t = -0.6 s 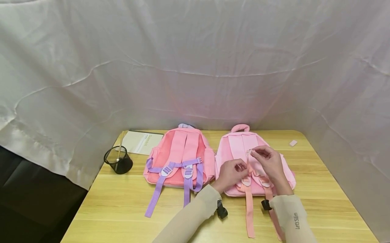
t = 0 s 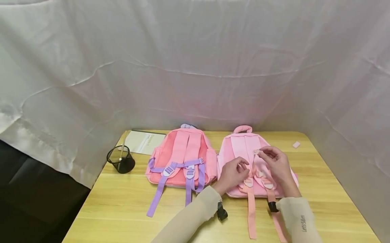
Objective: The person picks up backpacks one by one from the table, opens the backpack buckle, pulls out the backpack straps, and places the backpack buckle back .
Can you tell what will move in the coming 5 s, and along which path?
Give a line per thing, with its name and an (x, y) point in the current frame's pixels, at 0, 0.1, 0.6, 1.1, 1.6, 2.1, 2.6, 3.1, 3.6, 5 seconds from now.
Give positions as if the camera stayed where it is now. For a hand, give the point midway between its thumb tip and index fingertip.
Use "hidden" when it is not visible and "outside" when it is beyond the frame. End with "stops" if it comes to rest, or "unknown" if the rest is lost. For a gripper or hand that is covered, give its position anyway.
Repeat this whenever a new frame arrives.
peach backpack strap with buckle: (255, 161) (255, 160) (260, 161) (264, 161) (266, 163) (266, 164) (266, 166) stops
left hand: (249, 168) (248, 168) (244, 170) stops
right hand: (261, 152) (262, 152) (269, 152) (274, 153) (277, 155) (278, 158) (276, 160) stops

